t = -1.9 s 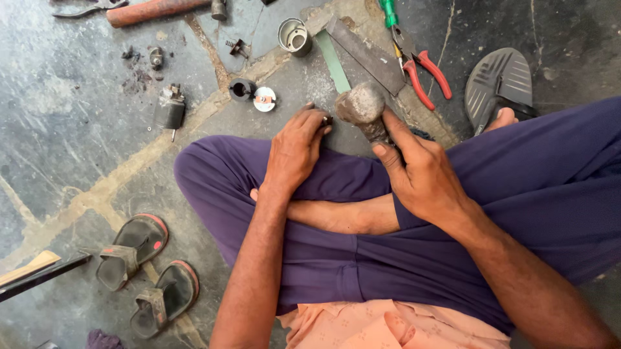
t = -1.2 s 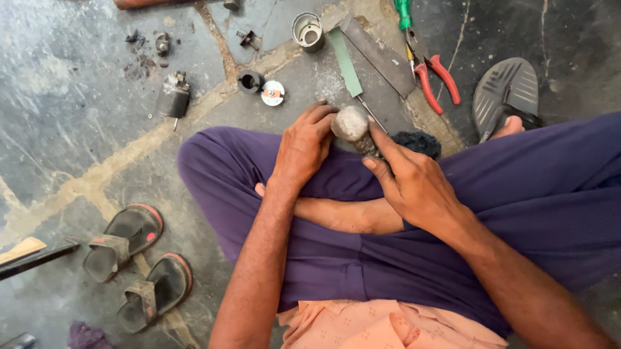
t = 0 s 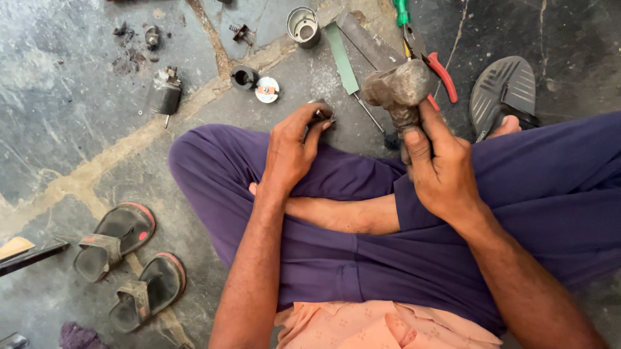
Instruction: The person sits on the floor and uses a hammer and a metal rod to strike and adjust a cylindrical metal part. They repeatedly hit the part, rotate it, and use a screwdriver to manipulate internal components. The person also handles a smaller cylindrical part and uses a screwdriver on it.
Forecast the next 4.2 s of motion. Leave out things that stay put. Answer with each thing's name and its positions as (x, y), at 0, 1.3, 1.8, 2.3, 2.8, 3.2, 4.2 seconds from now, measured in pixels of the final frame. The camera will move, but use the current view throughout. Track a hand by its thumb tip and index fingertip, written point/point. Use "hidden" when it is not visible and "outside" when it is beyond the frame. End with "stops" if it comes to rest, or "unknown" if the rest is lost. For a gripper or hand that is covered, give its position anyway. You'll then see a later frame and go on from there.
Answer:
heavy hammer with dark metal handle: (406, 114) (352, 150) (403, 78) (407, 70) (375, 78) (381, 80) (368, 77)
dark cylindrical metal part: (318, 111) (320, 109) (328, 105) (329, 112) (311, 81) (310, 76) (275, 76)
thin metal rod: (325, 118) hidden (291, 83) (288, 65) (288, 65) (288, 65) (315, 116)
left hand: (326, 123)/(325, 110) (323, 136)/(328, 122) (288, 74)/(279, 69) (319, 113)/(338, 92) (330, 100)/(297, 50) (323, 99)/(290, 49) (285, 87)/(257, 52)
right hand: (408, 130)/(417, 91) (360, 168)/(362, 131) (402, 94)/(418, 60) (401, 88)/(423, 53) (387, 102)/(398, 65) (388, 108)/(404, 70) (326, 113)/(317, 101)

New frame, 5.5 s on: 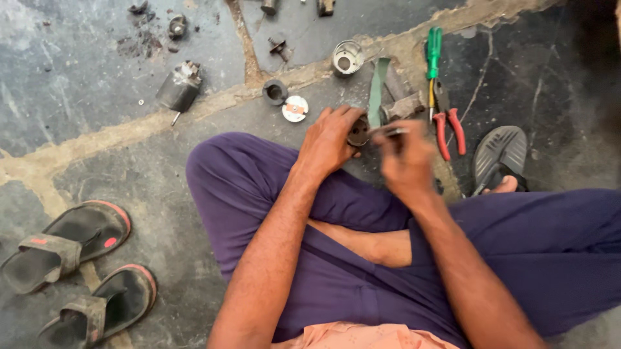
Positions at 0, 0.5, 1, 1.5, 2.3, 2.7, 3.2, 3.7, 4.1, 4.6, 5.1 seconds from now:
heavy hammer with dark metal handle: (409, 124) (409, 124) (409, 124) (409, 124) (398, 121) (395, 118) (441, 114) (401, 153) (400, 156) (399, 153) (419, 152)
dark cylindrical metal part: (356, 131) (356, 132) (348, 127) (347, 133) (352, 133) (351, 135) (347, 133) (347, 126) (345, 130) (342, 125) (345, 115)
thin metal rod: (390, 132) (403, 135) (432, 114) (366, 139) (358, 129) (357, 129) (355, 128) hidden hidden hidden (357, 127)
left hand: (356, 154)/(362, 114) (354, 154)/(362, 115) (346, 130)/(359, 114) (362, 156)/(371, 114) (366, 135)/(372, 121) (365, 137)/(369, 126) (361, 136)/(363, 125) (359, 136)/(364, 125) (357, 140)/(365, 129) (356, 140)/(364, 129) (358, 134)/(363, 125)
right hand: (384, 137)/(392, 130) (388, 130)/(398, 125) (425, 114)/(430, 105) (386, 140)/(387, 129) (382, 141)/(407, 113) (391, 135)/(408, 109) (431, 116)/(445, 95) (395, 165)/(410, 133) (397, 168)/(409, 138) (394, 165)/(405, 138) (416, 161)/(427, 138)

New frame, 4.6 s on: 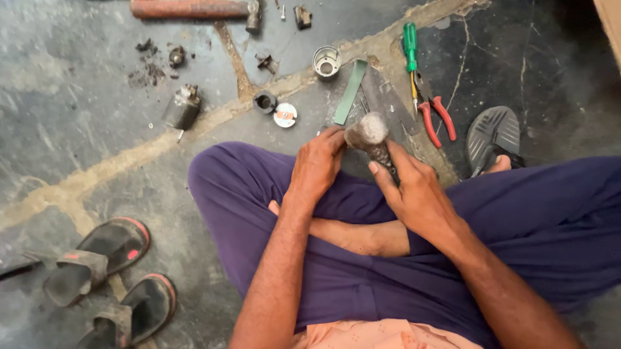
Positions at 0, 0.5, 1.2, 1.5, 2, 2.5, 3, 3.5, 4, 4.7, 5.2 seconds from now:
heavy hammer with dark metal handle: (380, 156) (407, 153) (413, 165) hidden hidden hidden (449, 150) (447, 137) (430, 142) (423, 136) (437, 135)
dark cylindrical metal part: (330, 134) (333, 123) hidden hidden hidden hidden (362, 114) (363, 116) (358, 119) (349, 118) (354, 121)
thin metal rod: hidden (346, 133) hidden hidden hidden hidden (365, 116) (361, 121) (359, 124) stops
left hand: (343, 147)/(350, 135) (345, 141)/(348, 131) (351, 134)/(354, 125) (417, 96)/(412, 79) (533, 76)/(545, 42) (397, 102)/(398, 91) (370, 122)/(369, 113) (367, 124)/(370, 112) (366, 127)/(368, 116) (362, 130)/(366, 117) (363, 131)/(364, 119)
right hand: (375, 169)/(385, 141) (400, 163)/(411, 138) (412, 141)/(407, 136) unknown

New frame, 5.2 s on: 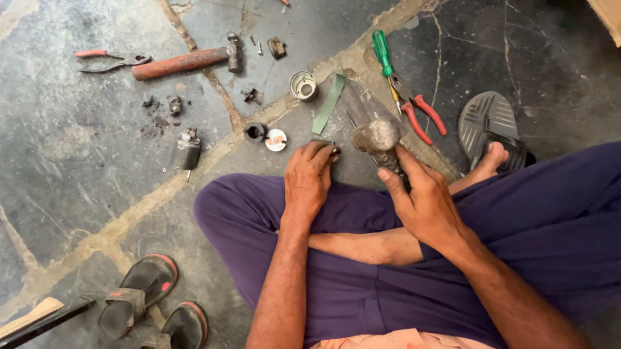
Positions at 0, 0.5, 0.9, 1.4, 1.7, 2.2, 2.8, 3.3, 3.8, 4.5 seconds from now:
heavy hammer with dark metal handle: (387, 163) (361, 163) (388, 155) (363, 165) (387, 145) (388, 126) (389, 139) stops
thin metal rod: (335, 151) (334, 151) (334, 150) (333, 148) (333, 147) (306, 117) stops
black-handled screwdriver: (353, 122) (353, 122) (353, 122) (353, 122) (353, 122) (353, 122) (353, 122) (350, 169) (345, 150) (345, 172)
left hand: (333, 157)/(333, 145) (333, 159)/(333, 149) (334, 157)/(333, 146) (332, 160)/(334, 147) (331, 151)/(328, 142) (342, 142)/(289, 131) (348, 155)/(322, 129) (338, 153)/(305, 135) (331, 144)/(301, 130) (338, 141)/(312, 125)
right hand: (382, 171)/(391, 142) (360, 176)/(368, 146) (381, 169)/(393, 136) (358, 174)/(365, 147) (379, 156)/(391, 127) (383, 136)/(398, 108) (378, 156)/(384, 140) (375, 175)/(374, 155) (375, 153)/(371, 155) (364, 170)/(366, 162)

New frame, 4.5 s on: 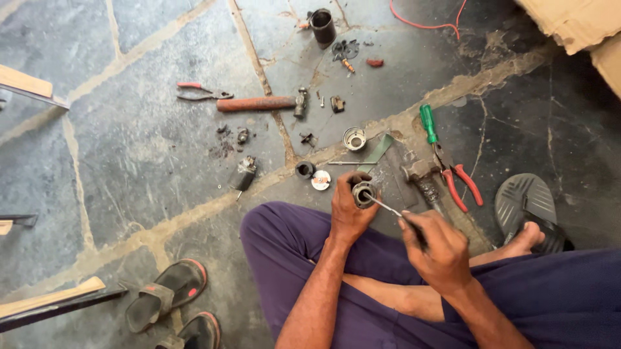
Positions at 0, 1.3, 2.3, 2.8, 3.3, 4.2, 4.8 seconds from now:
heavy hammer with dark metal handle: (429, 193) (429, 193) (435, 200) (429, 218) (394, 233) (370, 236) (382, 207)
dark cylindrical metal part: (363, 193) (384, 205) (368, 208) (366, 210) (366, 213) (367, 214) (368, 208)
black-handled screwdriver: (397, 213) (256, 296) (270, 238) (272, 236) (274, 243) (275, 246) (268, 221)
left hand: (379, 195)/(360, 176) (397, 222)/(385, 196) (372, 205)/(364, 194) (377, 208)/(375, 197) (375, 209)/(374, 199) (372, 210)/(372, 201) (378, 224)/(364, 187)
right hand: (403, 222)/(407, 215) (380, 218)/(374, 202) (429, 217)/(452, 191) (440, 225)/(449, 201) (409, 234)/(420, 206) (400, 234)/(408, 207) (410, 204)/(420, 179)

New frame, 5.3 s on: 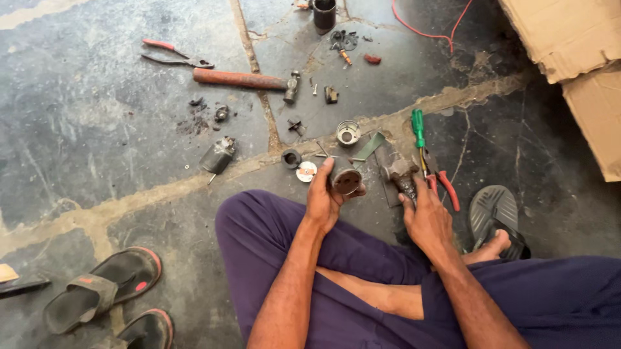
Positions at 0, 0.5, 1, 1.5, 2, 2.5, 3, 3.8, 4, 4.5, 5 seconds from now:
dark cylindrical metal part: (344, 177) (365, 206) (381, 232) (378, 207) (375, 204) (336, 184) (336, 181) (341, 178) (343, 183) stops
black-handled screwdriver: (324, 151) (370, 169) (396, 197) (405, 191) (456, 182) (416, 203) (412, 203) (414, 189) (391, 212) (373, 205) (371, 206)
left hand: (328, 162)/(351, 164) (364, 181)/(381, 191) (393, 245)/(394, 227) (385, 216)/(383, 194) (391, 209)/(382, 191) (314, 171)/(341, 175) (318, 168)/(348, 173) (322, 170)/(351, 174) (320, 171)/(354, 177) (329, 175)/(369, 186) (327, 176)/(357, 188)
right hand: (403, 196)/(416, 177) (407, 188)/(416, 169) (430, 177)/(426, 164) (409, 187)/(400, 184) (472, 168)/(461, 164) (438, 183)/(424, 178) (432, 184)/(418, 182) (423, 193)/(431, 185) (391, 219)/(403, 213) (373, 212)/(374, 205) (369, 213)/(370, 205)

